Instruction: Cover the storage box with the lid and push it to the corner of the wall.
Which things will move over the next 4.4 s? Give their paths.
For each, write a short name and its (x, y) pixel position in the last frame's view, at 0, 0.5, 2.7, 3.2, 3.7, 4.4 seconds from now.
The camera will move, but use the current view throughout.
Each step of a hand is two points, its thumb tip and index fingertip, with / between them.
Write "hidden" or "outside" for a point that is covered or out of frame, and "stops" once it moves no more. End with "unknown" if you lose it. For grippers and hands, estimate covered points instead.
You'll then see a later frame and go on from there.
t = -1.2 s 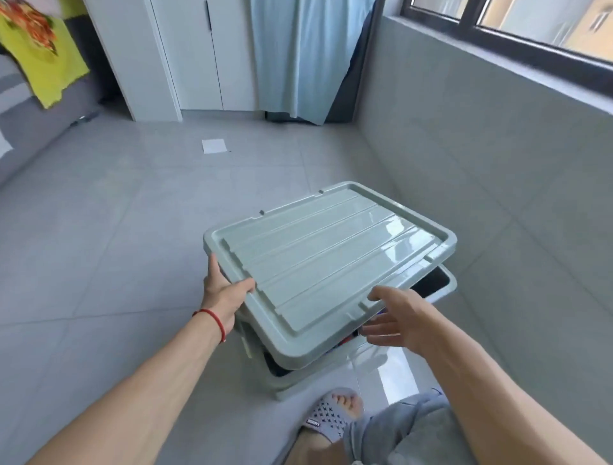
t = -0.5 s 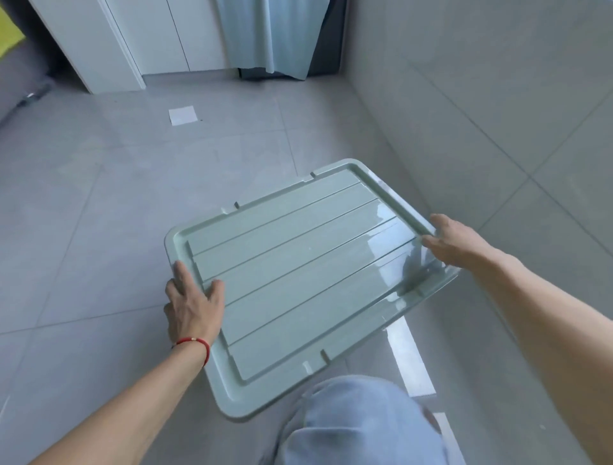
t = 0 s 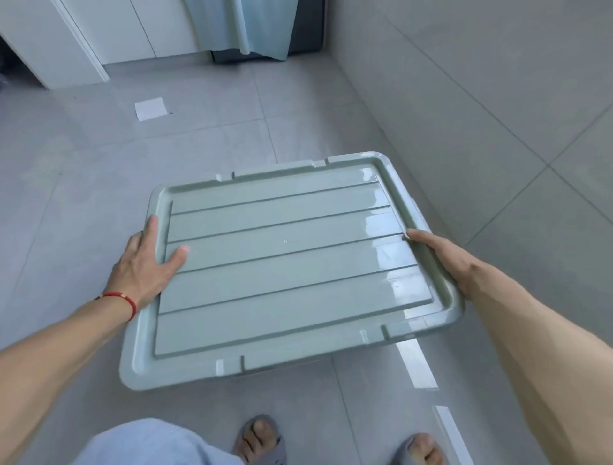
pale green ribbed plastic lid: (289, 264) (289, 278) outside hidden hidden outside
left hand: (185, 248)/(151, 216) (161, 264)/(136, 290) unknown
right hand: (403, 238)/(400, 261) (426, 259)/(441, 277) unknown

